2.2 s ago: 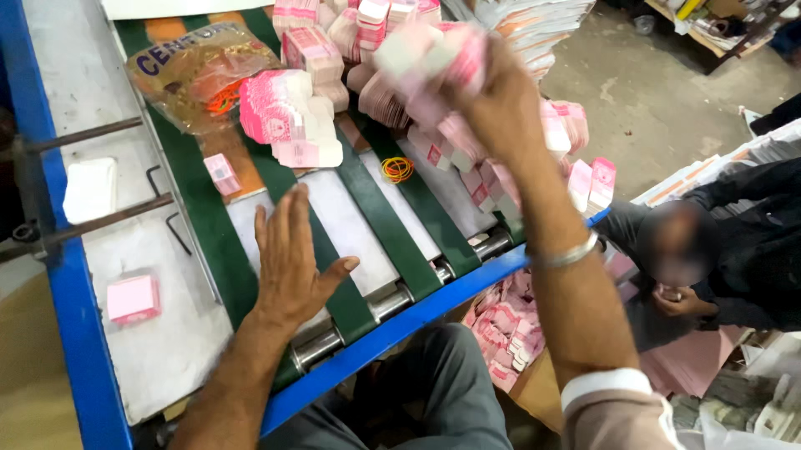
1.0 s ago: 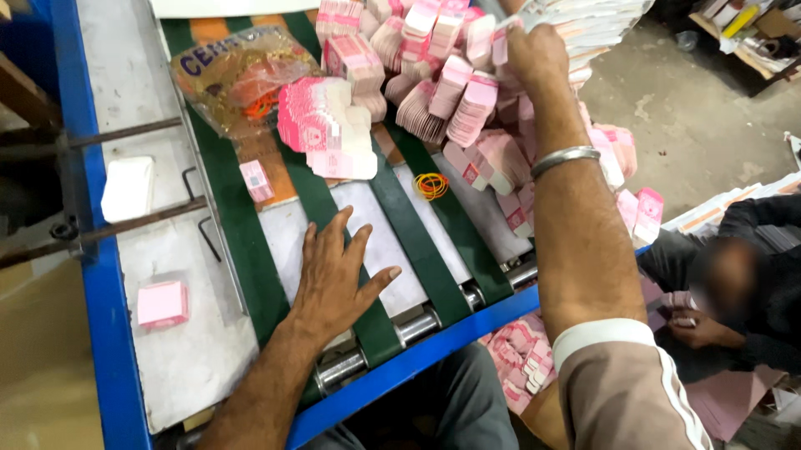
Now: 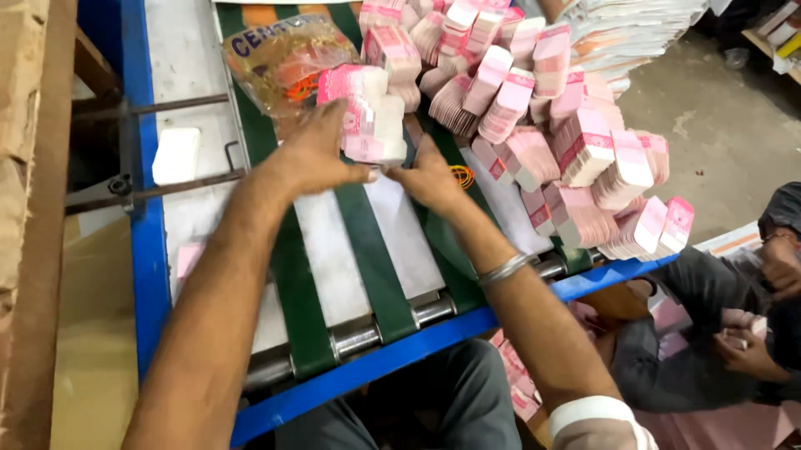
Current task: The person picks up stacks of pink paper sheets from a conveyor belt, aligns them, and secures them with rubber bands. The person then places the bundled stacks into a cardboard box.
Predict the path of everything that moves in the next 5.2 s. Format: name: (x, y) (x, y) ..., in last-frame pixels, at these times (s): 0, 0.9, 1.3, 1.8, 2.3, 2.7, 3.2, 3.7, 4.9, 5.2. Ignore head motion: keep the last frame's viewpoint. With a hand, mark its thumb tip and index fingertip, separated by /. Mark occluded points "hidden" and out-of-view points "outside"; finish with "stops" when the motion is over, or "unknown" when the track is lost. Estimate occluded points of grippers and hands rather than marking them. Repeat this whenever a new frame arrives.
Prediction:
loose stack of pink paper sheets: (363, 112) (377, 113) (381, 115) (380, 179) (357, 240) (352, 241) (344, 241) (356, 240) (357, 232) (357, 232)
left hand: (370, 177)/(339, 95) (360, 145)/(359, 65) (364, 150)/(354, 99) (355, 212)/(350, 148) (334, 274)/(337, 195) (335, 249)/(332, 191) (286, 206)/(308, 174) (343, 272)/(330, 195) (343, 245)/(335, 186) (338, 249)/(334, 189)
right hand: (382, 165)/(414, 111) (377, 158)/(413, 119) (376, 155)/(409, 116) (375, 218)/(445, 135) (367, 268)/(397, 201) (370, 269)/(390, 202) (375, 267)/(387, 203) (378, 264)/(392, 209) (381, 261)/(391, 202) (380, 265)/(393, 201)

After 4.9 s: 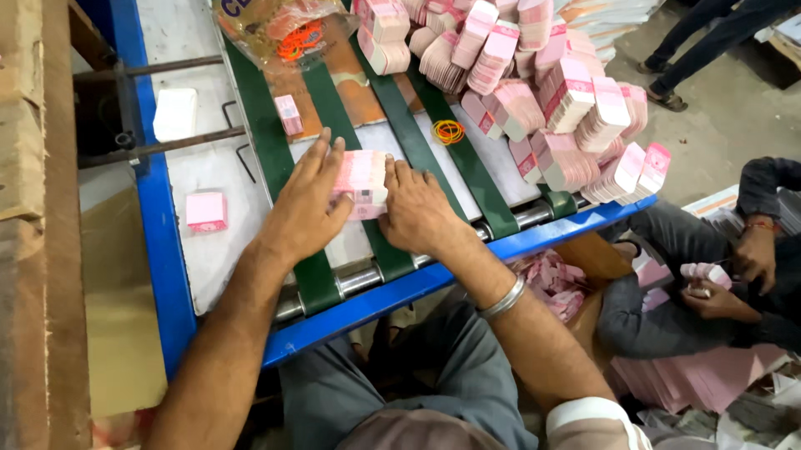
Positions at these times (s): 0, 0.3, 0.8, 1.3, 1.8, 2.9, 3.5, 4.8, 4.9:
loose stack of pink paper sheets: (360, 184) (361, 184) (361, 183) (361, 183) (373, 190) (390, 223) (382, 220) (386, 197) (390, 196)
left hand: (347, 198)/(338, 140) (342, 204)/(336, 143) (363, 207)/(347, 151) (364, 204)/(349, 158) (366, 213)/(365, 164) (371, 262)/(389, 240) (371, 257)/(387, 246) (388, 227)/(366, 194) (388, 227)/(365, 196)
right hand: (383, 217)/(392, 158) (382, 220)/(393, 158) (377, 219)/(388, 164) (374, 221)/(380, 170) (375, 214)/(383, 164) (410, 219)/(375, 204) (394, 240)/(363, 203) (396, 235)/(381, 155) (402, 237)/(406, 149)

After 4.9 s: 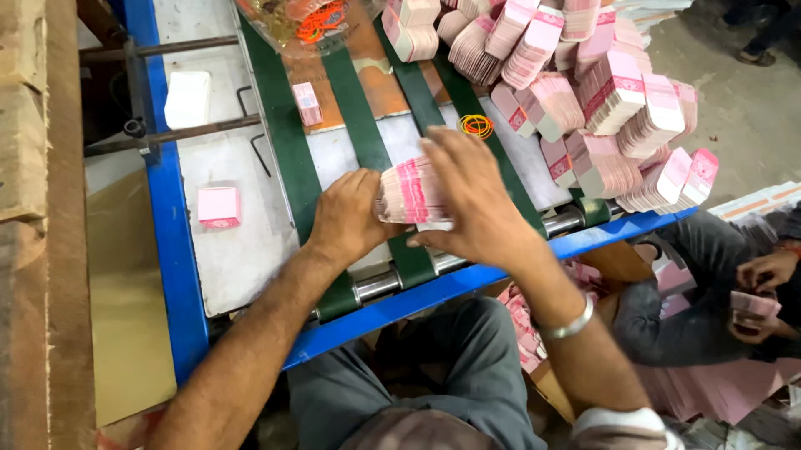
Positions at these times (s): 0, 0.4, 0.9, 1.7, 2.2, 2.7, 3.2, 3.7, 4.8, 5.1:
loose stack of pink paper sheets: (408, 193) (423, 196) stops
left hand: (403, 224)/(380, 190) (396, 211)/(388, 182) (399, 211)/(388, 181) (398, 204)/(387, 180) (400, 206)/(387, 181) (398, 207)/(387, 180) (400, 204)/(386, 179) stops
right hand: (419, 237)/(431, 145) (439, 252)/(443, 232) (439, 249)/(427, 229) (432, 254)/(423, 236) (428, 251)/(425, 234) (424, 251)/(426, 223) stops

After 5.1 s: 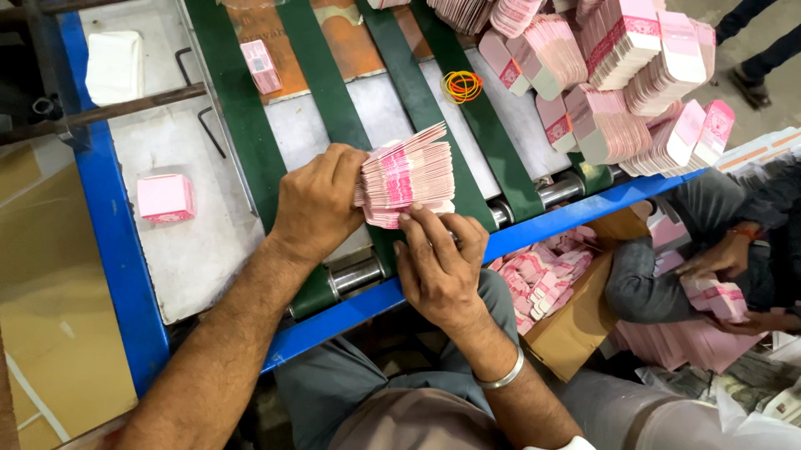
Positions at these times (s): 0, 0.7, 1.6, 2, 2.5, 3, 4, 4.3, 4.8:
right hand: (403, 240)/(404, 217) (396, 242)/(407, 202) (397, 239)/(404, 208) (394, 241)/(407, 206) (395, 238)/(408, 193) (396, 240)/(403, 196) (395, 236)/(404, 202) (391, 238)/(413, 190) (392, 237)/(407, 188)

